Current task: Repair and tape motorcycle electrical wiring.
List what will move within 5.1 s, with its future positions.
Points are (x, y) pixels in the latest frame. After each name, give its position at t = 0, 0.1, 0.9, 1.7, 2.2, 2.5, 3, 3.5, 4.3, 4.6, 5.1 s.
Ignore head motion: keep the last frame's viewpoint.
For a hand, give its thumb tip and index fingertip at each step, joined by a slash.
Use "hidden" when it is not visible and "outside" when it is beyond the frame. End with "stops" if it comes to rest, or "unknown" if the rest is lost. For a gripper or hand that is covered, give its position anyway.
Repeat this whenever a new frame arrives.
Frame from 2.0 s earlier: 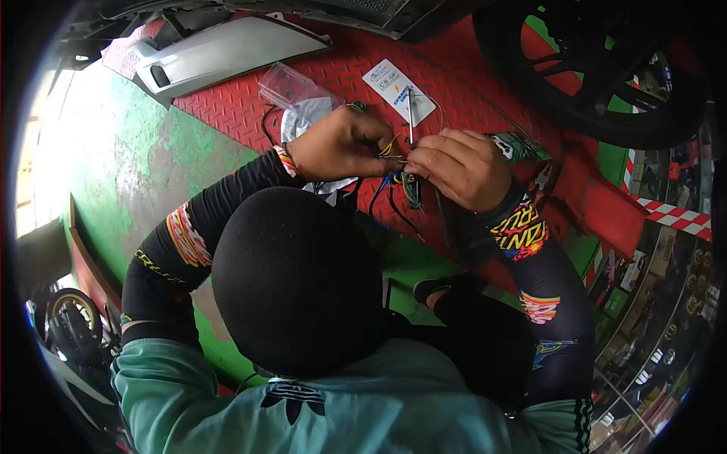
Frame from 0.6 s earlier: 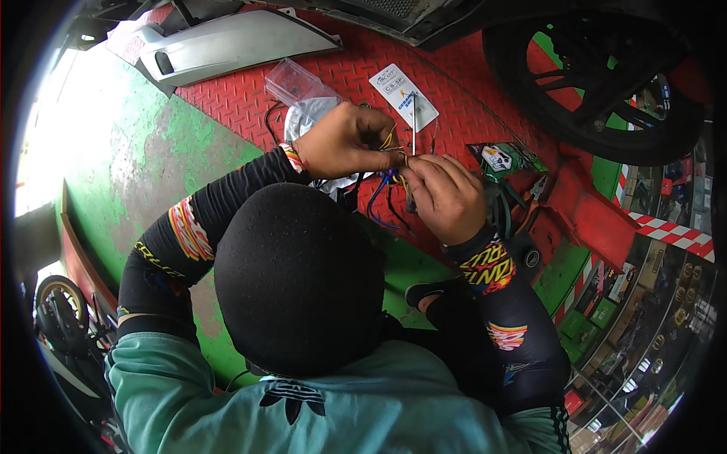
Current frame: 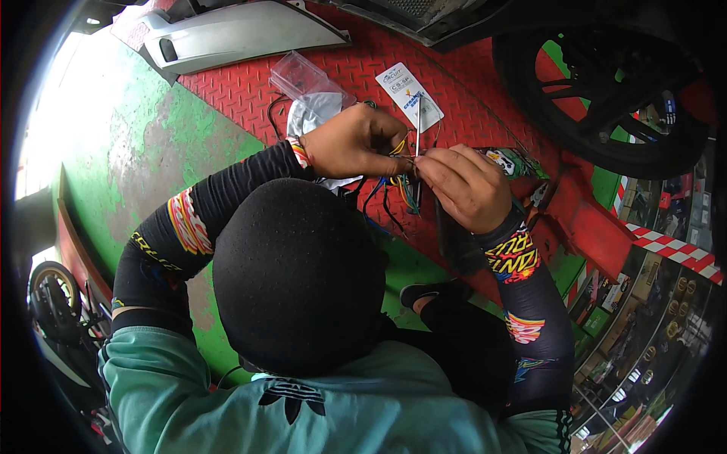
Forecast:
right hand: (433, 177)/(421, 158) (433, 176)/(422, 159) (427, 154)/(421, 172) (428, 173)/(424, 159) (428, 161)/(420, 179) (441, 168)/(444, 152) (433, 174)/(429, 160) (421, 162)/(422, 177) (437, 173)/(431, 159) (425, 166)/(429, 165) (434, 162)/(423, 173)

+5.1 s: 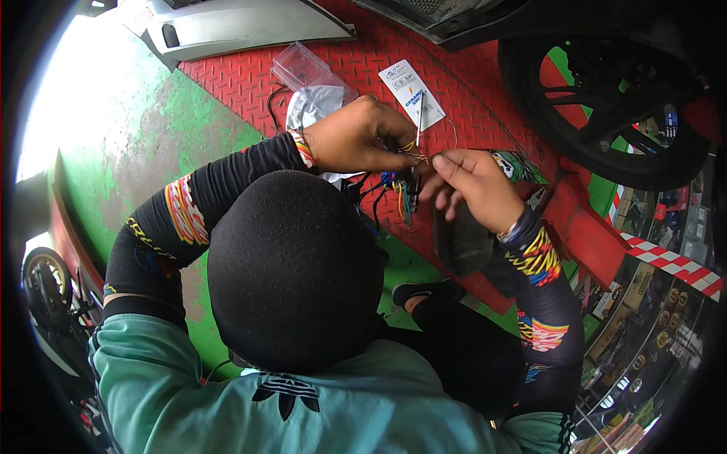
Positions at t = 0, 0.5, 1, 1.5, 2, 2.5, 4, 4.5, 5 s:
black cable with thin yellow and red leads: (411, 153) (412, 155) (411, 149) (412, 142) (414, 146) (410, 132) (403, 141) stops
left hand: (405, 168)/(400, 156) (405, 169)/(404, 158) (404, 164)/(408, 155) (408, 157)/(406, 152) (409, 161)/(404, 148) (402, 144)/(403, 142) (388, 146)/(394, 139) stops
right hand: (435, 160)/(422, 171) (432, 170)/(430, 158) (424, 153)/(422, 168) (427, 161)/(429, 145) (426, 156)/(424, 156) (404, 158)/(422, 140) (414, 159)/(420, 155) (415, 160)/(419, 156) (407, 160)/(413, 148)

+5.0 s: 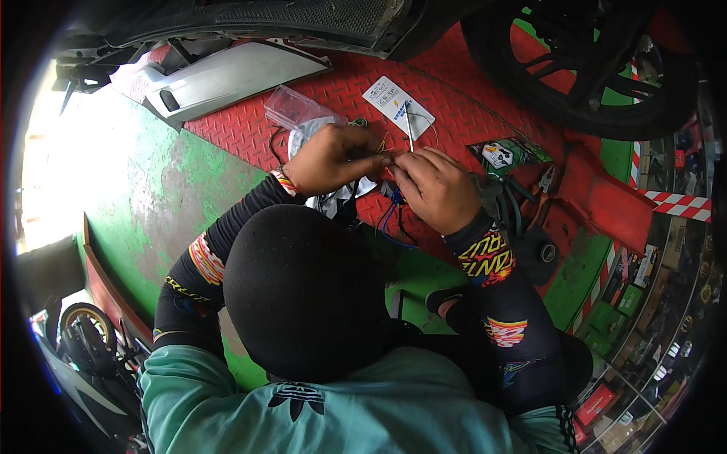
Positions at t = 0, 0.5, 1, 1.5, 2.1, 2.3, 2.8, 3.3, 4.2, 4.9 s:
black electrical tape roll: (548, 252) (548, 252) (548, 252) (548, 252) (545, 246) (554, 205) (404, 190) (379, 188) (322, 196) (365, 199)
black cable with thin yellow and red leads: (386, 154) (381, 154) (374, 156) (354, 157) (358, 177) (352, 178) (329, 209) (318, 209) (325, 224) (325, 224)
left hand: (380, 166)/(380, 158) (375, 166)/(374, 163) (367, 163)/(365, 166) (352, 171)/(354, 161) (354, 192)/(368, 163) (344, 192)/(357, 159) (322, 208)/(339, 182) (306, 200)/(316, 180) (305, 192)/(326, 164) (327, 163)/(363, 125)
right hand: (398, 172)/(400, 160) (393, 174)/(397, 167) (383, 179)/(387, 172) (443, 180)/(459, 167) (535, 255)/(546, 251) (547, 218)/(556, 216) (405, 210)/(411, 191) (382, 211)/(387, 197) (340, 225)/(338, 186) (409, 189)/(420, 179)

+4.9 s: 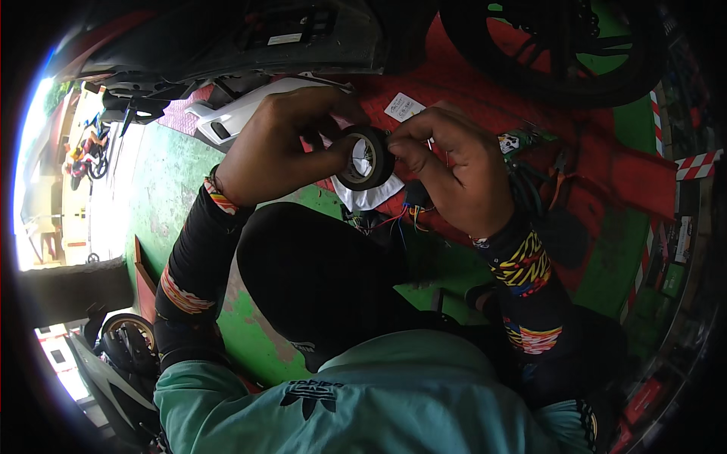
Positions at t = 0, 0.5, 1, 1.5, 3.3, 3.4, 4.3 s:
black electrical tape roll: (362, 158) (399, 153) (363, 136) (373, 142) hidden hidden (346, 180)
left hand: (341, 144)/(361, 117) (408, 183)/(410, 112) (373, 146)/(378, 110) (379, 156)/(386, 128) (424, 258)/(424, 248) (425, 263)/(421, 254) (343, 195)/(342, 172)
right hand: (393, 150)/(401, 143) (416, 129)/(431, 127) (420, 130)/(434, 133) (445, 111)/(452, 116) (456, 257)/(451, 244) (461, 266)/(453, 254) (429, 252)/(425, 248)

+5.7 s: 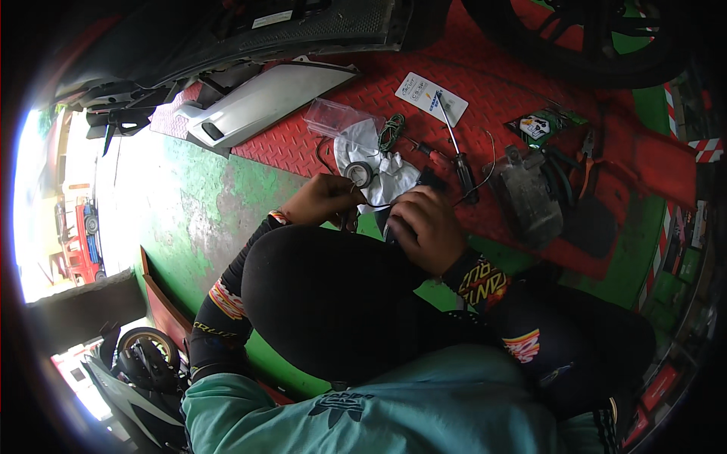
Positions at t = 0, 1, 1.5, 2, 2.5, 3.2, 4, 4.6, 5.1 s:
black cable with thin yellow and red leads: (352, 207) (402, 113) (393, 134) (396, 141) (397, 140) (403, 138) stops
black relay with multicolored wires: (429, 184) (470, 101) (454, 113) (470, 118) stops
left hand: (361, 200)/(363, 207) (399, 120)/(383, 116) (401, 143)/(394, 144) (401, 146)/(394, 154) (393, 136)/(401, 142) (400, 136)/(402, 148) (400, 142)/(398, 150) (402, 142)/(400, 142) (405, 153)/(407, 139)
right hand: (394, 220)/(398, 207) (471, 118)/(467, 75) (461, 133)/(452, 99) (416, 156)/(422, 127) (417, 150)/(420, 131) (407, 146)/(416, 127) (415, 150)/(420, 140) (417, 155)/(421, 148) (419, 151)/(427, 148)

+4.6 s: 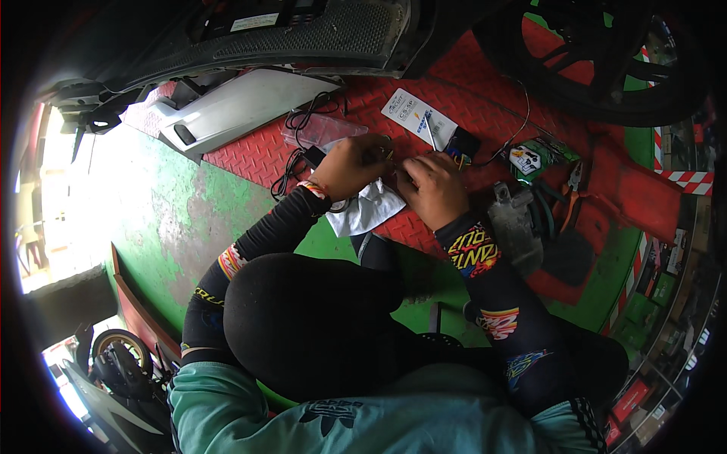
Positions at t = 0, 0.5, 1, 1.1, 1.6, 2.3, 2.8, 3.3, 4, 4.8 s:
strip of black tape: hidden hidden hidden hidden (402, 154) (402, 173) (403, 177) (401, 177) hidden hidden
left hand: (387, 164)/(384, 162) (389, 176)/(392, 161) (385, 183)/(390, 166) (385, 183)/(390, 170) (388, 182)/(385, 172) (391, 177)/(392, 170) (389, 176)/(396, 175) (390, 179)/(391, 172) (390, 182)/(390, 182) (393, 168)/(392, 168)
right hand: (401, 178)/(407, 172) (404, 174)/(413, 172) (402, 181)/(407, 174) (404, 176)/(408, 171) (395, 163)/(404, 160) (402, 191)/(405, 185) (404, 195)/(401, 184) (399, 198)/(402, 189) (405, 176)/(406, 172) (401, 178)/(404, 172)

